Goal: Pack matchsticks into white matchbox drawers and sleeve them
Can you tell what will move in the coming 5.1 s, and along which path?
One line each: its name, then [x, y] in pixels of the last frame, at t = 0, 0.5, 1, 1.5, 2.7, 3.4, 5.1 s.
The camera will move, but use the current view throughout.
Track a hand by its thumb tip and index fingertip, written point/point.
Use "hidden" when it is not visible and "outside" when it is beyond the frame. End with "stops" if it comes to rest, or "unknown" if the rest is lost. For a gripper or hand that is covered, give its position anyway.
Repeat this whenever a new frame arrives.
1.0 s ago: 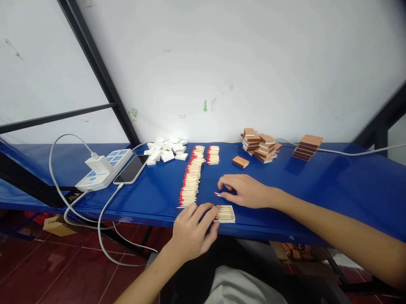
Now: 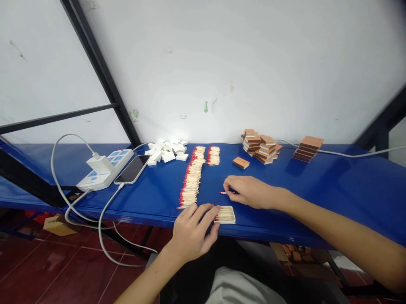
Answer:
brown matchbox sleeve: [241, 163] [241, 163] [241, 163] [239, 164] [221, 213] [221, 215] [312, 141]
few red-tipped matchsticks: [225, 193] [223, 206] [222, 210] hidden hidden hidden hidden
left hand: [215, 222]/[220, 208] [216, 220]/[215, 201] [216, 221]/[217, 210] [215, 220]/[219, 211] [221, 229]/[215, 207] [225, 236]/[215, 209] [180, 161]/[179, 158]
right hand: [227, 193]/[230, 195] [227, 209]/[230, 210] [227, 212]/[229, 215] [234, 169]/[232, 160] [229, 222]/[218, 210] [231, 224]/[219, 218] [263, 142]/[262, 135]

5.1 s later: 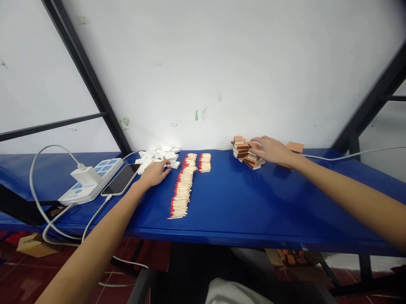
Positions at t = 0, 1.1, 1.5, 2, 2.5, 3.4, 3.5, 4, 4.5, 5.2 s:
empty white matchbox drawer: [169, 165] [221, 215] [220, 226] stops
brown matchbox sleeve: [255, 144] hidden hidden hidden hidden hidden hidden [255, 181] stops
left hand: [172, 169]/[170, 166] [219, 227]/[221, 226] [219, 238]/[219, 237] [218, 238]/[219, 236] [220, 238]/[220, 233] [219, 238]/[223, 226] stops
right hand: [251, 149]/[250, 142] [214, 176]/[210, 174] [202, 178]/[199, 177] [199, 173]/[199, 176] [205, 169]/[204, 170] [204, 170]/[204, 166] [204, 170]/[206, 169] [204, 178]/[205, 177] [207, 175]/[207, 178] [208, 174]/[208, 176]

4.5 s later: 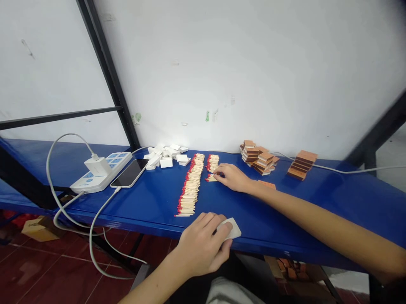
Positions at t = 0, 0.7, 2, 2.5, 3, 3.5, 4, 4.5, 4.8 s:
empty white matchbox drawer: [230, 229] [231, 228] [230, 229] [230, 228] [229, 229] [230, 228] [229, 228] [222, 221] [221, 219]
small bunch of red-tipped matchsticks: [212, 178] [213, 178] [212, 179] [212, 179] [212, 180] [212, 182] [213, 183] [217, 188] [215, 189]
left hand: [228, 239]/[232, 229] [228, 240]/[231, 230] [228, 240]/[231, 231] [228, 240]/[231, 231] [227, 239]/[231, 230] [227, 239]/[231, 230] [225, 237]/[233, 228] [219, 231]/[225, 216] [218, 227]/[215, 214]
right hand: [215, 175]/[215, 179] [217, 175]/[216, 177] [216, 175]/[210, 175] [217, 170]/[211, 170] [215, 177]/[210, 180] [218, 183]/[212, 182] [218, 187]/[216, 191] [220, 190]/[219, 192] [220, 190]/[219, 193]

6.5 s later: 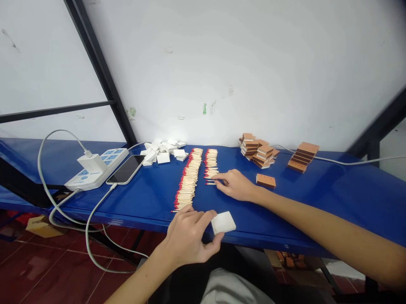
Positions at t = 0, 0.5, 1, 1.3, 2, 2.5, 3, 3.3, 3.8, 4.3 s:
right hand: [217, 183]/[210, 182] [217, 181]/[214, 183] [221, 181]/[217, 182] [222, 184]/[217, 182] [216, 186]/[217, 187] [216, 183]/[211, 182] stops

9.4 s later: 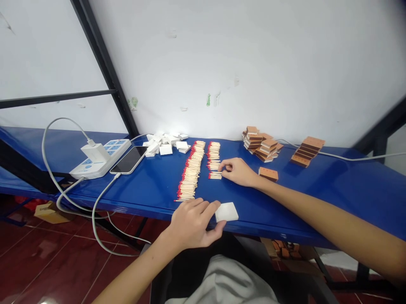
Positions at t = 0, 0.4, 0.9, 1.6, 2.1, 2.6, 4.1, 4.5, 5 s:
right hand: [225, 173]/[220, 173] [224, 171]/[218, 173] [224, 170]/[214, 170] [224, 169]/[215, 171] [223, 171]/[213, 170] [223, 171]/[213, 172] [217, 178]/[219, 181] stops

